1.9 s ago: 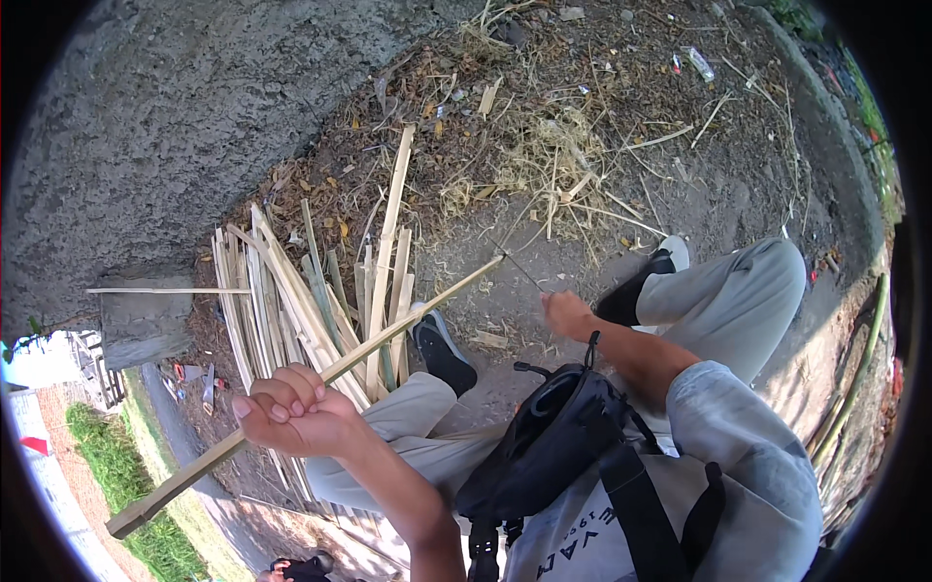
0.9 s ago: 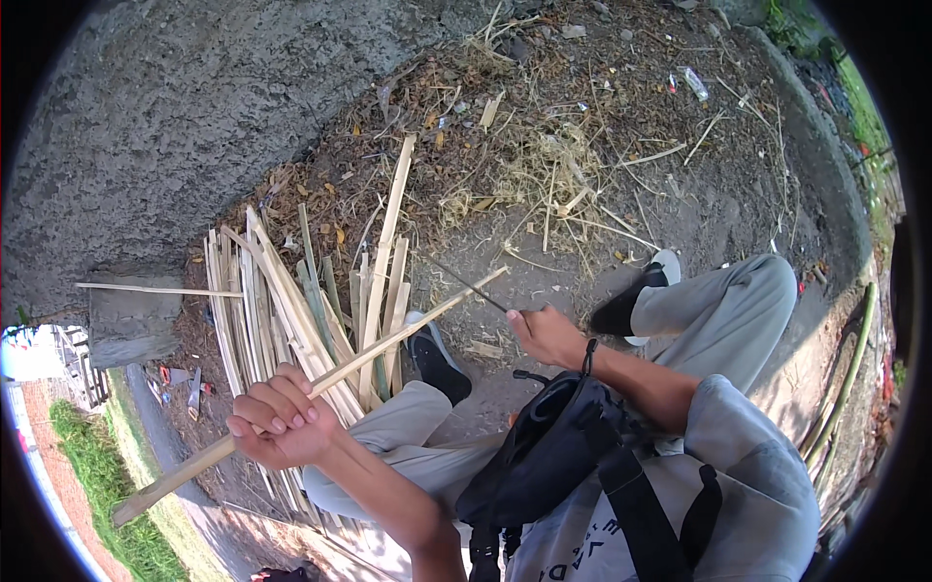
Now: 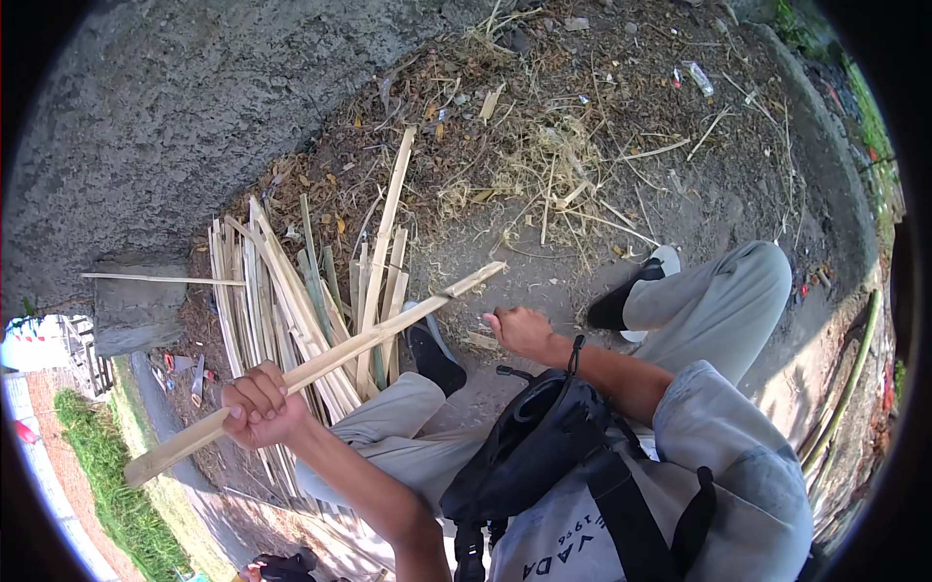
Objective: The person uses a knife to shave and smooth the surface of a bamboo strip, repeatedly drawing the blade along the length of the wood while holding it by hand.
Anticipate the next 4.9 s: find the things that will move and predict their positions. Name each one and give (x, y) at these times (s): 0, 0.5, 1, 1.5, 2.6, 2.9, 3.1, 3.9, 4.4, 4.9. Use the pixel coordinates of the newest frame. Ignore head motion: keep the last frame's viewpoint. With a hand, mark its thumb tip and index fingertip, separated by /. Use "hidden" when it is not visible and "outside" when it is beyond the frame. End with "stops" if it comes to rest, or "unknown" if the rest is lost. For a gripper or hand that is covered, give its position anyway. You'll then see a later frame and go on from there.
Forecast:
long bamboo strip: (328, 361) (331, 379) (336, 387) (344, 378) (337, 358) (329, 357) (335, 362) (327, 373) (320, 367) (325, 364)
long dark-bladed knife: (457, 301) (419, 303) (404, 306) (487, 292) (513, 274) (462, 301) (488, 288) (469, 279) (492, 278) (510, 276)
left hand: (240, 407)/(256, 420) (261, 420)/(280, 432) (282, 424)/(298, 437) (277, 427)/(293, 440) (249, 399)/(268, 414) (237, 394)/(259, 412) (234, 400)/(257, 417) (242, 400)/(269, 419) (234, 388)/(261, 408) (241, 411)/(258, 423)
right hand: (493, 314)/(505, 317) (468, 332)/(483, 332) (470, 333)/(487, 339) (498, 308)/(512, 320) (522, 297)/(530, 309) (494, 307)/(500, 317) (510, 301)/(517, 313) (495, 305)/(510, 321) (515, 296)/(526, 310) (528, 286)/(539, 301)

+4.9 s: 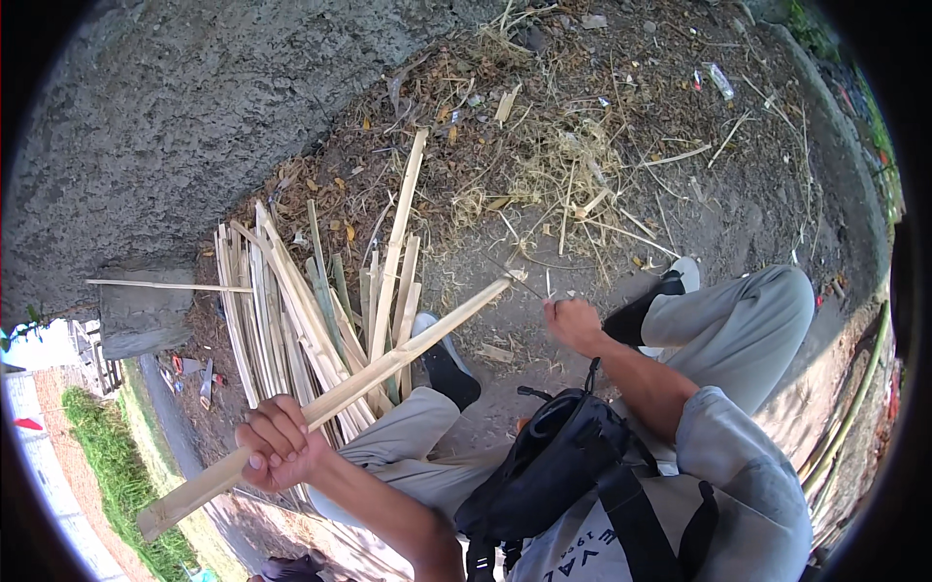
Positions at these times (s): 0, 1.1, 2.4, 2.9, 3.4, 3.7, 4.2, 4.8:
long bamboo strip: (338, 397) (292, 371) (299, 382) (297, 410) (292, 453) (284, 463) (290, 437) (285, 420)
long dark-bladed knife: (527, 288) (562, 283) (551, 296) (548, 295) (546, 299) (536, 294) (514, 291) (515, 294)
left hand: (251, 449)/(269, 458) (256, 351)/(246, 354) (247, 375)/(245, 380) (268, 389)/(257, 400) (229, 482)/(220, 476) (226, 490)/(213, 478) (208, 496)/(205, 489) (206, 506)/(198, 500)
right hand: (546, 300)/(557, 315) (581, 325)/(591, 320) (568, 295)/(565, 312) (562, 297)/(558, 307) (561, 309)/(559, 321) (557, 306)/(561, 329) (542, 306)/(555, 326) (538, 311)/(550, 316)

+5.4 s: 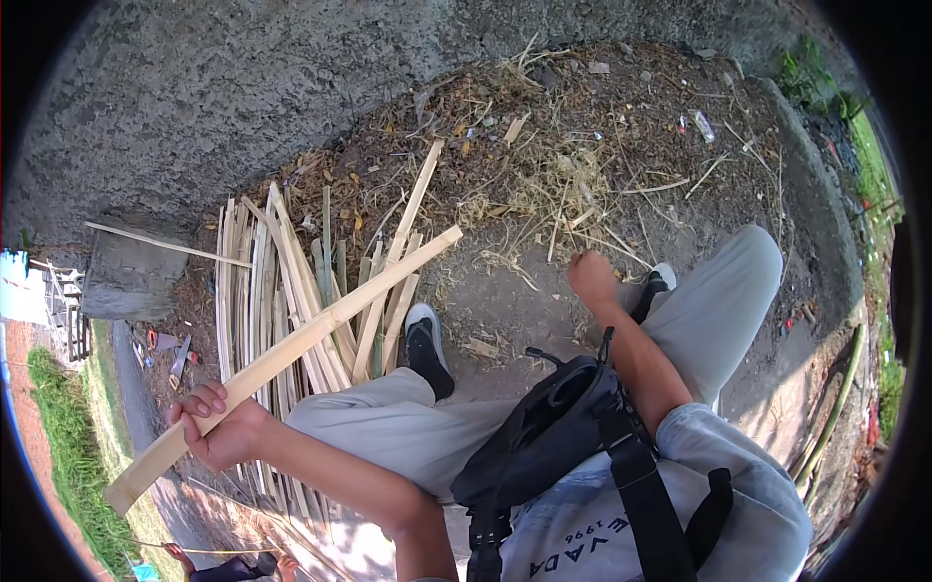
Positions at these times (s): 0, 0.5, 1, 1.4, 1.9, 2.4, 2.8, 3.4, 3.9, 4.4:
long bamboo strip: (291, 348) (292, 346) (288, 347) (295, 345) (353, 298) (378, 264) (377, 258) (327, 205) (336, 213) (349, 218)
long dark-bladed knife: (574, 247) (520, 289) (599, 220) (533, 249) (453, 272) (476, 264) (454, 209) (461, 181) (439, 220) (417, 204)
left hand: (182, 416)/(175, 403) (181, 409)/(175, 397) (182, 404)/(176, 390) (197, 388)/(190, 370) (253, 322)/(298, 288) (238, 313)/(330, 263) (242, 298)/(331, 243) (290, 194)/(366, 188) (294, 200)/(368, 192) (302, 221)/(383, 197)
right hand: (572, 253)/(580, 264) (540, 298)/(549, 302) (597, 234)/(604, 247) (545, 264)/(553, 275) (490, 298)/(499, 303) (495, 293)/(501, 291) (512, 280)/(504, 280) (514, 213)/(515, 240) (491, 253)/(495, 276) (484, 243)/(482, 263)

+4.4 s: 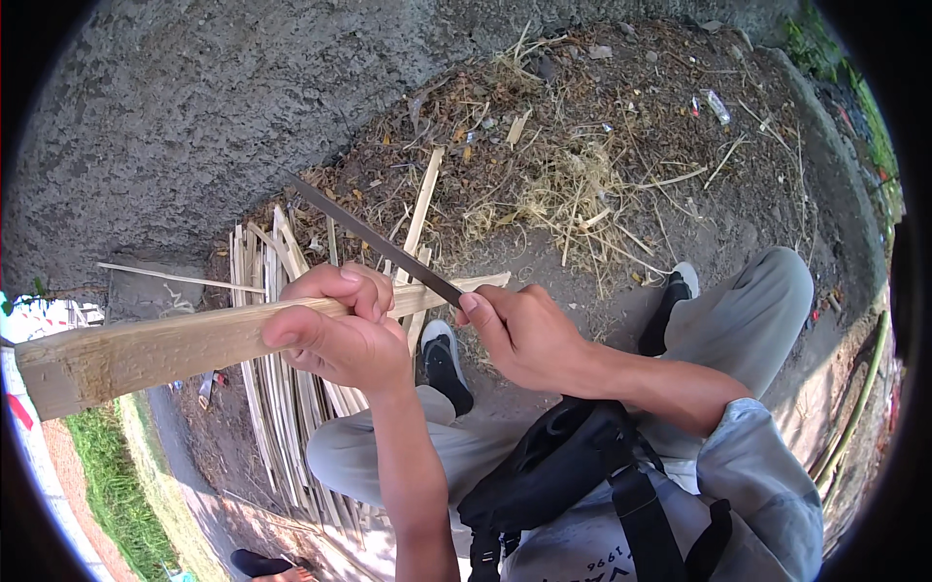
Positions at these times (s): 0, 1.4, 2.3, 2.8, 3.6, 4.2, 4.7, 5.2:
long bamboo strip: (306, 319) (305, 339) (316, 345) (317, 349) (350, 356) (351, 354) (339, 357) (332, 359)
long dark-bladed knife: (396, 256) (421, 270) (437, 289) (393, 283) (499, 299) (478, 294) (539, 303) (505, 280)
left hand: (255, 339)/(344, 279) (241, 361)/(320, 311) (236, 372)/(313, 314) (229, 388)/(304, 332) (236, 421)/(302, 359) (225, 423)/(294, 365) (216, 422)/(279, 370) (217, 420)/(278, 371)
right hand: (471, 296)/(474, 309) (478, 302)/(494, 320) (475, 310)/(496, 322) (468, 318)/(487, 329) (511, 315)/(525, 319) (524, 320)/(534, 326) (551, 325)/(561, 332) (525, 303)/(538, 322)

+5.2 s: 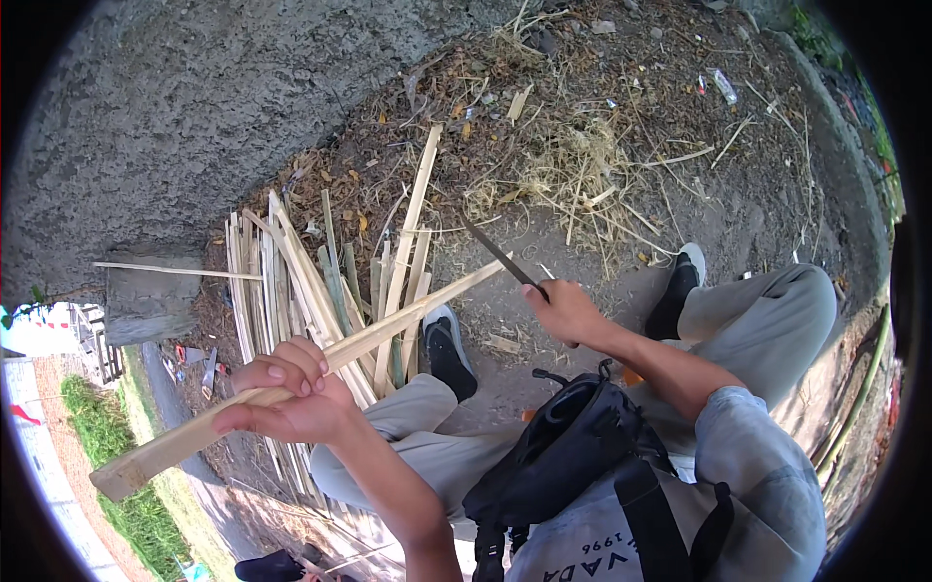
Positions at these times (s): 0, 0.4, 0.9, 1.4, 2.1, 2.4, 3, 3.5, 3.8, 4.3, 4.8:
long bamboo strip: (329, 358) (329, 357) (330, 359) (323, 379) (316, 363) stops
long dark-bladed knife: (508, 263) (417, 271) (389, 269) (417, 268) (471, 269) (427, 217) (407, 217) (398, 236) (414, 267) (390, 266) (382, 270)
left hand: (214, 427)/(273, 374) (236, 418)/(304, 346) (241, 425)/(329, 355) (257, 432)/(343, 351) (244, 412)/(329, 334) (245, 410)/(335, 336) (252, 415)/(337, 336) (253, 407)/(335, 335) (247, 403)/(327, 331) (249, 403)/(333, 324) (255, 402)/(338, 324)
right hand: (529, 287)/(543, 306) (480, 305)/(496, 321) (476, 305)/(493, 320) (489, 300)/(507, 320) (513, 298)/(528, 315) (506, 265)/(505, 302) (489, 281)/(500, 308) (484, 290)/(497, 311) (484, 299)/(503, 316) (477, 305)/(497, 321) (475, 310)/(496, 326)

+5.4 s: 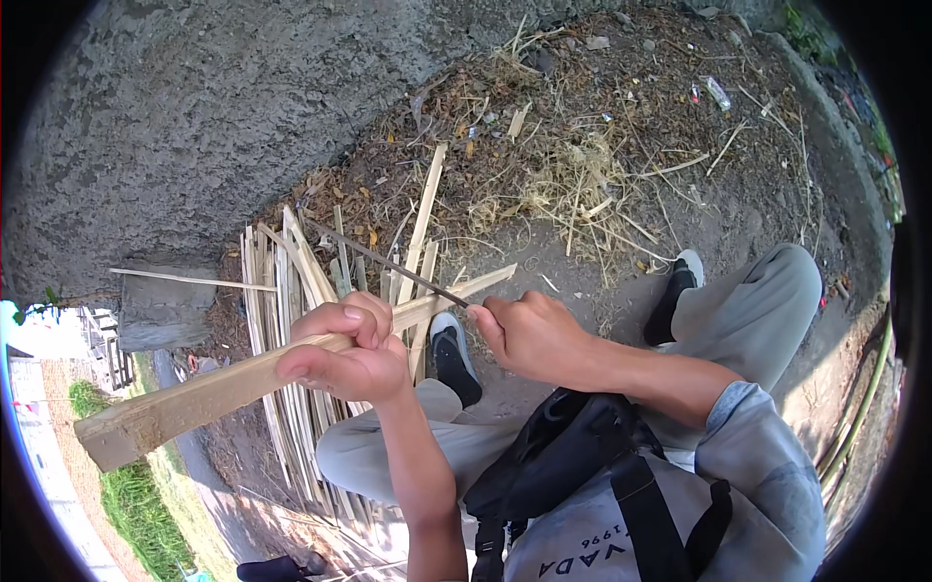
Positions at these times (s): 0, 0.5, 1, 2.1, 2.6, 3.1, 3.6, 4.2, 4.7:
long dark-bladed knife: (400, 271) (411, 269) (431, 262) (423, 267) (398, 260) (452, 280) (425, 267) (439, 276) (463, 275)
left hand: (276, 378)/(350, 316) (271, 372)/(345, 308) (278, 378)/(354, 311) (266, 369)/(335, 310) (258, 367)/(333, 316) (259, 363)/(330, 312) (269, 364)/(337, 306) (258, 368)/(326, 312) (248, 382)/(316, 326)
right hand: (477, 312)/(498, 327) (477, 303)/(501, 323) (485, 292)/(501, 312) (485, 292)/(505, 306) (477, 293)/(498, 315) (489, 297)/(508, 307) (478, 296)/(499, 314) (485, 296)/(504, 309) (499, 302)/(516, 313)

